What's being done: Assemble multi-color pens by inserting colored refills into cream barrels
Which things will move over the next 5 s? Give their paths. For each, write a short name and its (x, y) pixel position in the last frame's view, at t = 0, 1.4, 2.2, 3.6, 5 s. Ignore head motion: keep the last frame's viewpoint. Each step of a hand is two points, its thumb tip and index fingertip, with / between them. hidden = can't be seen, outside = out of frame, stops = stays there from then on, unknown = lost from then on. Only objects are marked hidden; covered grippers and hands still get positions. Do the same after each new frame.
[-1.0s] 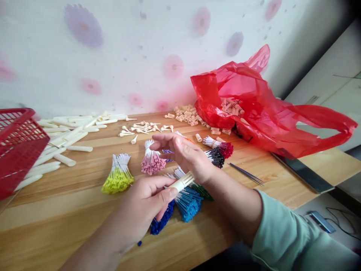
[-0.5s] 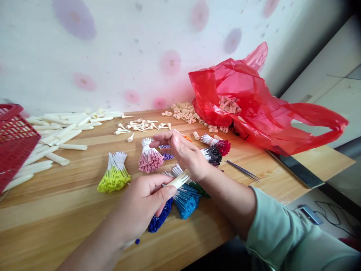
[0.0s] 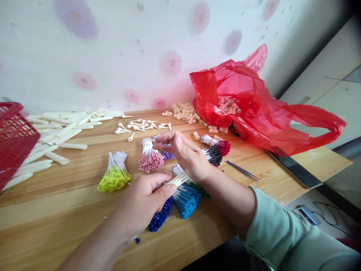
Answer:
cream pen barrel: (177, 181) hidden (109, 148) (139, 170) (136, 183)
left hand: (176, 184)/(173, 199) (149, 163)/(152, 175) (113, 150)/(108, 158) (144, 179)/(144, 174) (145, 189)/(149, 178)
right hand: (176, 139)/(158, 143) (143, 155)/(151, 155) (115, 132)/(118, 138) (156, 174)/(159, 179) unknown

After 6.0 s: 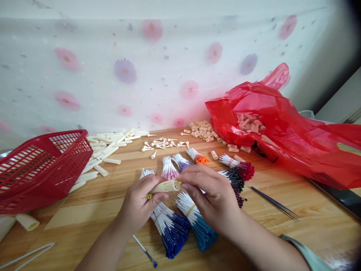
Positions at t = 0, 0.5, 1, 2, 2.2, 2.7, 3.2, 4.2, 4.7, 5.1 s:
cream pen barrel: (166, 187) (168, 193) (168, 188) (166, 182) (170, 190) (176, 190) (172, 189) (162, 185) (167, 202) (171, 209)
pink pen refill: hidden hidden hidden hidden hidden hidden hidden (175, 185) (229, 217) (193, 217)
left hand: (168, 195)/(167, 186) (173, 200)/(169, 197) (170, 193)/(168, 183) (156, 182)/(159, 184) (161, 189)/(172, 185) (168, 189)/(177, 184) unknown
right hand: (185, 185)/(174, 183) (185, 188)/(182, 193) (182, 186)/(180, 192) (175, 172)/(178, 175) (170, 172)/(176, 172) (174, 172)/(177, 167) (177, 175)/(181, 173) (176, 187)/(177, 184) (247, 222)/(250, 224) (206, 236)/(199, 252)

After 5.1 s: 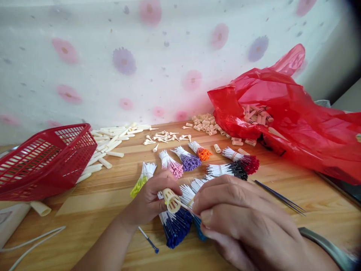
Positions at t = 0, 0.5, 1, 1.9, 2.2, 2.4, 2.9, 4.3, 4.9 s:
cream pen barrel: (171, 200) (175, 197) (175, 182) (167, 166) (180, 178) (195, 177) (182, 169) (171, 188) (176, 189)
pink pen refill: (189, 209) (184, 199) hidden hidden hidden hidden hidden hidden hidden
purple pen refill: hidden hidden hidden hidden hidden hidden (201, 166) (218, 214) (199, 204)
left hand: (179, 199)/(180, 199) (180, 198)/(180, 195) (173, 184)/(177, 186) (164, 171)/(163, 179) (171, 176)/(176, 175) (183, 176)/(190, 171) (175, 171)/(183, 167) (186, 180)/(186, 183) (186, 180)/(187, 187)
right hand: (203, 229)/(193, 245) (190, 203)/(184, 202) (189, 180)/(187, 183) (197, 153)/(191, 155) (190, 156)/(193, 156) (188, 157)/(189, 152) (210, 163)/(209, 167) (233, 241)/(241, 233) (211, 213)/(206, 220)

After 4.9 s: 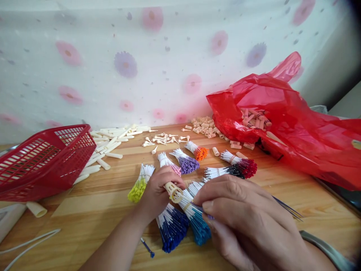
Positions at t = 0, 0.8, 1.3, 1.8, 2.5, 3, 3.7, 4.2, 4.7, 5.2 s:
cream pen barrel: (174, 192) (175, 194) (177, 187) (179, 178) (176, 169) (168, 165) (165, 165) (169, 173) (163, 173) (168, 183)
orange pen refill: hidden hidden hidden hidden hidden hidden (202, 139) (196, 152) (183, 175) (237, 191)
left hand: (183, 183)/(184, 190) (184, 189)/(186, 194) (187, 188)/(184, 186) (181, 182)/(180, 176) (175, 172)/(174, 174) (170, 168)/(171, 167) (170, 167)/(170, 169) (180, 180)/(179, 184) (181, 181)/(180, 187) (183, 182)/(180, 186)
right hand: (206, 217)/(201, 223) (208, 216)/(202, 220) (192, 193)/(186, 193) (194, 176)/(191, 182) (200, 157)/(192, 158) (195, 149)/(197, 145) (201, 145)/(202, 144) (180, 182)/(180, 171) (186, 176)/(182, 173) (254, 197)/(257, 191)

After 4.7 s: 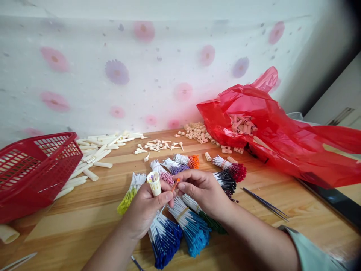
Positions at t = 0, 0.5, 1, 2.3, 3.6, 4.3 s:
cream pen barrel: (155, 184) (161, 194) (165, 201) (173, 185) (146, 165) (162, 192)
orange pen refill: (175, 185) (223, 201) (209, 213) hidden hidden hidden
left hand: (174, 191)/(173, 198) (176, 192)/(172, 196) (178, 194)/(177, 202) (170, 188)/(173, 179) (155, 173)/(153, 179) (172, 208)/(166, 209)
right hand: (178, 185)/(174, 183) (240, 207)/(240, 202) (216, 220)/(210, 224) (187, 182)/(186, 187) outside (176, 199)/(174, 201)

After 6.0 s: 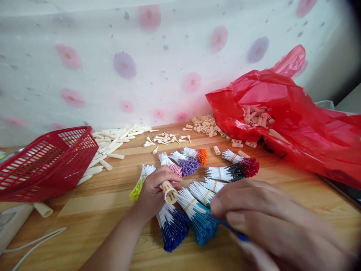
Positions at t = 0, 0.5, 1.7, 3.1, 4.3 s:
cream pen barrel: (169, 191) (176, 182) (179, 174) (187, 182) (171, 179)
dark blue pen refill: (217, 220) (196, 185) hidden hidden hidden
left hand: (180, 186)/(184, 184) (181, 188)/(182, 175) (174, 177)/(175, 169) (190, 191)/(187, 194) (185, 192)/(183, 201)
right hand: (228, 239)/(229, 245) (204, 188)/(195, 189) (191, 173)/(189, 179) (211, 207)/(211, 210) (194, 184)/(189, 187)

